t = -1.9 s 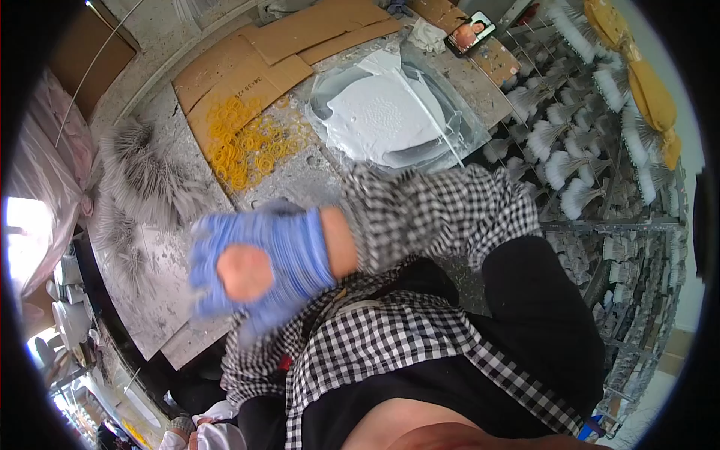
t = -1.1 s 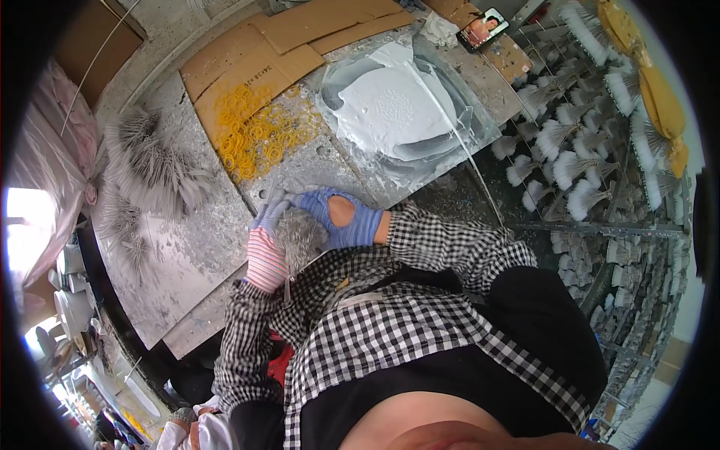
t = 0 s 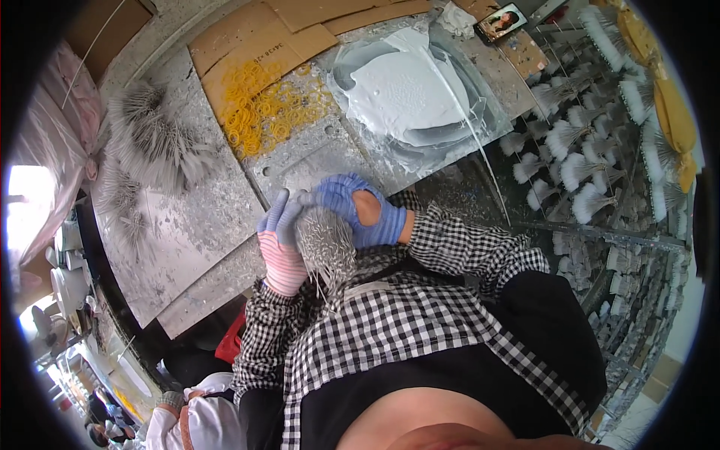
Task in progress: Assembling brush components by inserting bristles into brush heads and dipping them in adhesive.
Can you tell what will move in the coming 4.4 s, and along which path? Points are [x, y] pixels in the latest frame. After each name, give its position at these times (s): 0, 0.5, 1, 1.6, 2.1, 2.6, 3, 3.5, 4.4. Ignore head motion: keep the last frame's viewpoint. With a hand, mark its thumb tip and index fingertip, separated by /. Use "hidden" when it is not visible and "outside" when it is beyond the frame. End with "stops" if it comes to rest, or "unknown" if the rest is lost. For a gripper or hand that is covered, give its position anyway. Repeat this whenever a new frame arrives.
bundle of thin wire-handled brushes: [325, 242] [336, 233] [379, 223] [379, 215] [448, 164] [398, 210] [349, 225] [331, 253] [311, 205]
left hand: [321, 227]/[300, 196] [344, 268]/[335, 241] [317, 288]/[318, 273] [341, 265]/[335, 250] [348, 259]/[339, 249] [300, 306]/[296, 291] [340, 253]/[346, 242] [329, 265]/[332, 238] [331, 205]/[314, 174]
right hand: [332, 237]/[309, 195] [354, 276]/[338, 242] [383, 253]/[371, 239] [376, 245]/[371, 228] [434, 202]/[431, 182] [389, 247]/[380, 226] [343, 268]/[339, 242] [349, 299]/[335, 274] [315, 219]/[298, 171]

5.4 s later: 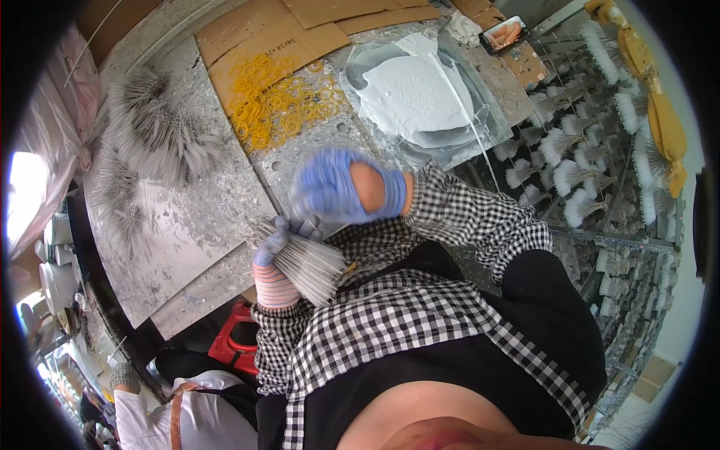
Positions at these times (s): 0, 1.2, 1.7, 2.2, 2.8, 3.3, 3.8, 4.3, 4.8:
bundle of thin wire-handled brushes: [304, 259] [222, 251] [279, 242] hidden hidden hidden [292, 192] [300, 222] [339, 274]
left hand: [279, 234]/[285, 219] [212, 236]/[204, 224] [251, 221]/[249, 202] [392, 165]/[380, 144] [310, 159]/[288, 135] [306, 235]/[273, 206] [319, 189]/[295, 168] [325, 225]/[297, 196] [382, 308]/[325, 173]
right hand: [315, 213]/[298, 213] [283, 204]/[278, 198] [337, 235]/[315, 226] [268, 285]/[246, 239] [260, 260]/[243, 221] [278, 278]/[247, 225] [311, 238]/[288, 163] [314, 258]/[293, 167] [355, 298]/[302, 260]

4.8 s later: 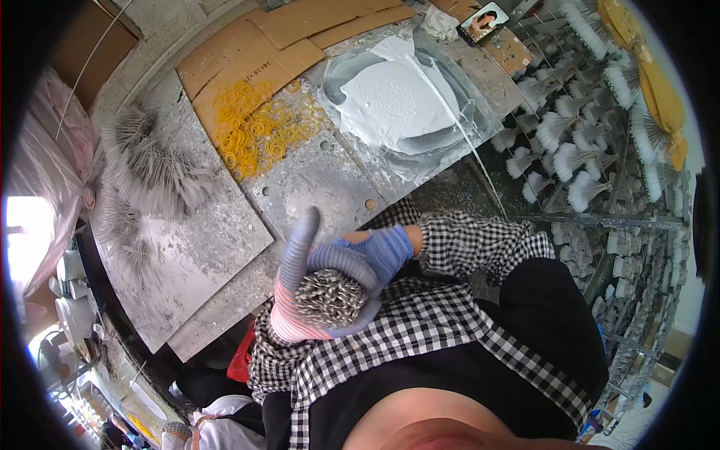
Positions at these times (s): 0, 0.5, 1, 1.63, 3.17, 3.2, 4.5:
bundle of thin wire-handled brushes: [330, 295] [290, 231] [281, 242] [302, 292] [318, 296] [316, 288] [316, 264]
left hand: [371, 326]/[299, 205] [321, 219]/[290, 191] [277, 260]/[258, 228] [343, 286]/[321, 245] [346, 256]/[342, 244] [342, 241]/[339, 231] [345, 245]/[337, 215]
right hand: [352, 313]/[298, 281] [308, 246]/[286, 187] [306, 278]/[284, 205] [351, 298]/[286, 246] [332, 273]/[285, 225] [325, 262]/[285, 214] [323, 260]/[298, 236]

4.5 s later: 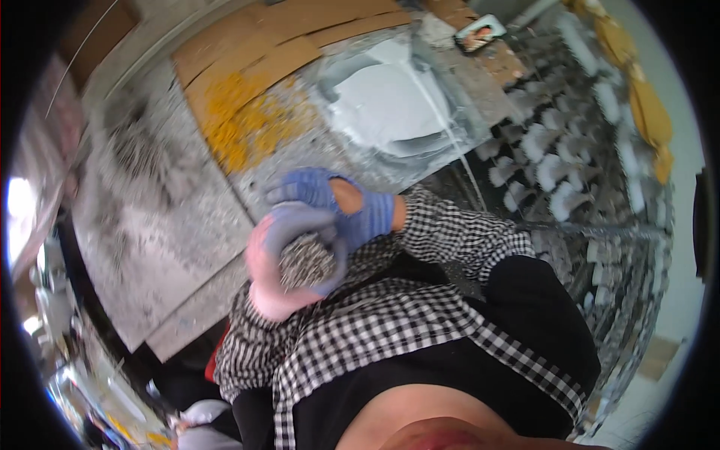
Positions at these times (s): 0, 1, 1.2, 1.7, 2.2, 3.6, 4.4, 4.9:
bundle of thin wire-handled brushes: [306, 261] hidden hidden hidden [246, 217] [267, 245] [284, 237] [288, 260]
left hand: [337, 242]/[333, 211] [255, 215]/[236, 211] [218, 286]/[208, 256] [201, 280]/[204, 258] [261, 199]/[247, 203] [308, 232]/[286, 206] [263, 194]/[233, 151] [337, 261]/[318, 206]
right hand: [312, 257]/[287, 231] [271, 295]/[239, 258] [250, 319]/[207, 289] [264, 300]/[240, 256] [287, 262]/[223, 177] [324, 284]/[274, 209] [308, 267]/[275, 201] [339, 288]/[275, 218]

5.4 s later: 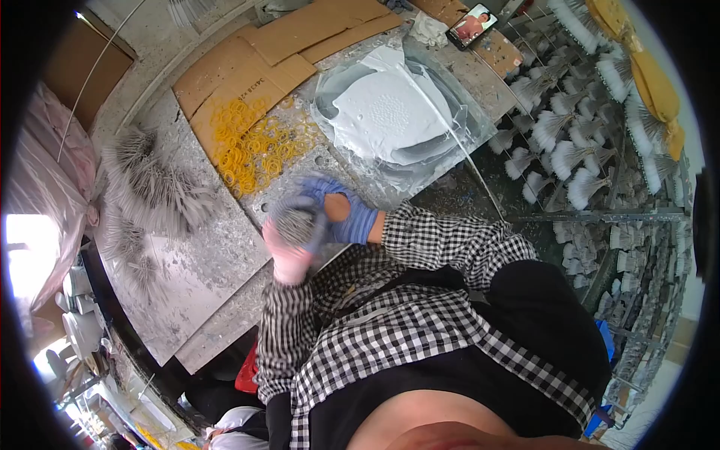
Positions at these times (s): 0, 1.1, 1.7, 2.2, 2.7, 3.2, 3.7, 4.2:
bundle of thin wire-handled brushes: [296, 226] [302, 282] [282, 245] [322, 248] [316, 221] [314, 234] [312, 249] [303, 256]
left hand: [315, 213]/[300, 202] [325, 242]/[308, 230] [315, 233]/[297, 226] [360, 278]/[334, 201] [322, 208]/[307, 198] [334, 218]/[310, 194] [319, 226]/[308, 222] [324, 239]/[313, 235]
right hand: [301, 247]/[283, 201] [302, 266]/[268, 214] [300, 273]/[270, 226] [338, 285]/[298, 256] [320, 233]/[294, 186] [258, 292]/[226, 256] [264, 138]/[260, 131] [263, 132]/[263, 128]

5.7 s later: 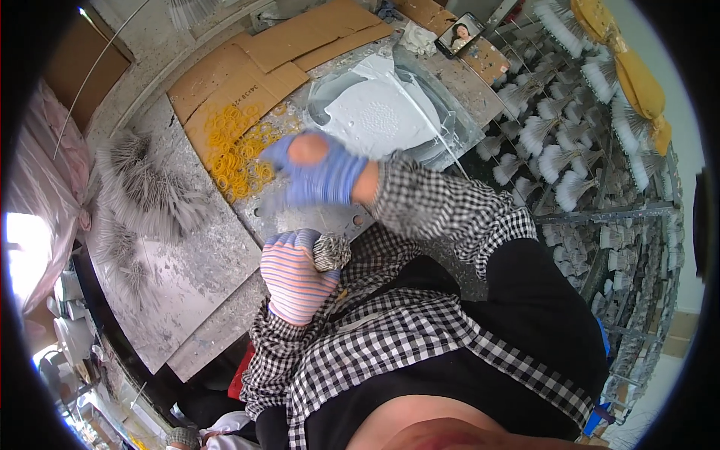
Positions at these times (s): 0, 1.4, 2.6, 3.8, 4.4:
bundle of thin wire-handled brushes: [330, 251] [300, 217] hidden hidden hidden
left hand: [334, 255]/[316, 235] [300, 209]/[275, 149] [316, 169]/[301, 160] [417, 88]/[390, 88] [412, 87]/[391, 84]
right hand: [272, 216]/[268, 172] [301, 255]/[268, 187] [277, 231]/[268, 216] [349, 135]/[346, 108] [354, 128]/[364, 102]

